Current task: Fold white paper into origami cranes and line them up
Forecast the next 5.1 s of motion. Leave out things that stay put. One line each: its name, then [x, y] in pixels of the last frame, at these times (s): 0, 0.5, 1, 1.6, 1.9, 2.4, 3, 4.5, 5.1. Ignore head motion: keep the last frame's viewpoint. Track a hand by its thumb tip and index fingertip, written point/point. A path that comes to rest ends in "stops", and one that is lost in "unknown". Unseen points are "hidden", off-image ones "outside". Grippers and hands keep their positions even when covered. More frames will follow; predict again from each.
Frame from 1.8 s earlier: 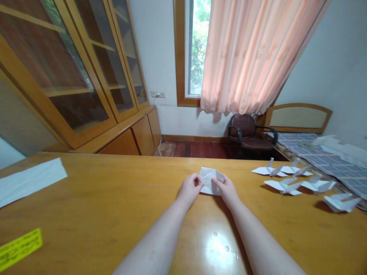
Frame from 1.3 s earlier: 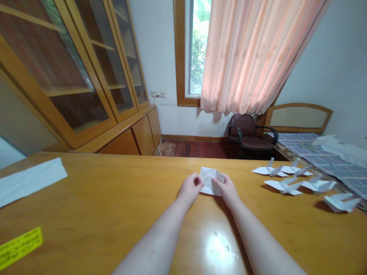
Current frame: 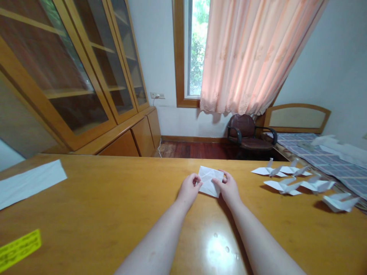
white origami paper: [209, 181] [209, 182] [207, 186] [206, 188] [206, 188] [205, 185] [207, 186] [207, 196] [209, 193]
left hand: [201, 183]/[201, 182] [201, 182]/[201, 180] [198, 185]/[200, 181] [198, 188]/[200, 181] [201, 187]/[205, 184] [209, 197]/[210, 189] [205, 193]/[206, 192] [200, 187]/[204, 185] [203, 182]/[208, 179]
right hand: [213, 179]/[217, 171] [214, 178]/[213, 177] [213, 184]/[215, 186] [213, 186]/[211, 179] [210, 187]/[206, 182] [208, 186]/[207, 180] [210, 182]/[208, 180] [212, 187]/[209, 189] [215, 184]/[212, 182]

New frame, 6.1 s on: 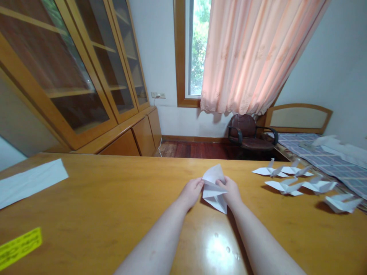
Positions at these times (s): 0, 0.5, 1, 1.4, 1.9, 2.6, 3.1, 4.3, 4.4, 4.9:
white origami paper: [214, 189] [213, 191] [212, 191] [210, 191] [207, 194] stops
left hand: [205, 181]/[210, 182] [206, 182]/[210, 176] [208, 186]/[210, 182] [205, 189]/[208, 182] [200, 189]/[203, 185] [199, 188]/[199, 187] stops
right hand: [217, 181]/[217, 181] [217, 181]/[216, 180] [216, 181]/[216, 183] [215, 182]/[213, 182] [213, 184]/[212, 186] [211, 187]/[210, 186] [212, 187]/[211, 186] [208, 192]/[210, 182] [208, 190]/[210, 182] [213, 185]/[212, 185]

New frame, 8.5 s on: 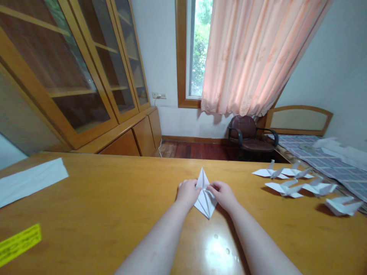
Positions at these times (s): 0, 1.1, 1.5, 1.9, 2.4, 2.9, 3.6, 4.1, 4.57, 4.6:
white origami paper: [205, 193] [204, 196] [203, 196] [202, 196] [202, 194] [206, 203] [208, 210] [207, 207] [204, 200] [204, 200]
left hand: [201, 188]/[199, 187] [203, 189]/[198, 189] [201, 189]/[197, 187] [199, 188]/[196, 187] [199, 187]/[195, 181] [206, 194]/[205, 186] [208, 200]/[212, 188] [208, 198]/[209, 188] [202, 191]/[201, 177] [202, 191]/[201, 176]
right hand: [208, 186]/[208, 191] [205, 192]/[203, 196] [208, 192]/[208, 181] [204, 199]/[205, 181] [205, 204]/[203, 181] [208, 187]/[209, 195] [207, 187]/[209, 193] [213, 181]/[212, 186] [210, 189]/[208, 189] [210, 190]/[208, 189]

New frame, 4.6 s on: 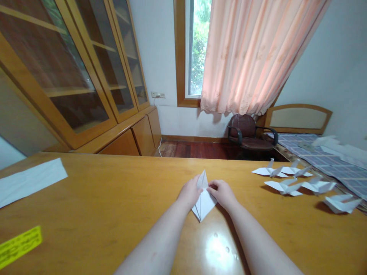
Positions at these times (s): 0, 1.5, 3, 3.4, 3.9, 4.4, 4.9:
white origami paper: [204, 199] [200, 196] [198, 193] [194, 192] [187, 189] stops
left hand: [202, 190]/[200, 175] [203, 191]/[195, 176] [205, 192]/[203, 185] [201, 188]/[200, 188] [197, 186]/[196, 187] [200, 187]/[201, 189] [199, 187]/[201, 189]
right hand: [209, 189]/[208, 188] [201, 201]/[201, 182] [207, 190]/[210, 175] [208, 188]/[210, 181] [214, 185]/[211, 183] [212, 184]/[210, 185] [210, 187]/[209, 186]

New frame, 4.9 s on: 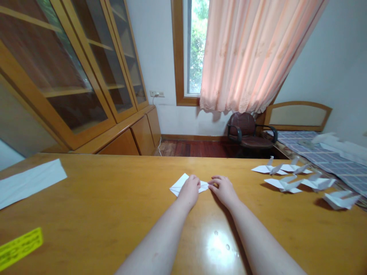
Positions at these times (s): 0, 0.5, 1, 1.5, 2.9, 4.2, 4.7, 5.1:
white origami paper: [186, 186] [186, 186] [186, 186] [185, 186] [186, 185] [194, 189] [198, 193] [200, 197]
left hand: [199, 186]/[200, 187] [198, 186]/[200, 187] [198, 185]/[201, 185] [204, 188]/[205, 182] [201, 189]/[205, 180] [195, 183]/[187, 174] [195, 183]/[191, 174] [195, 181]/[196, 175]

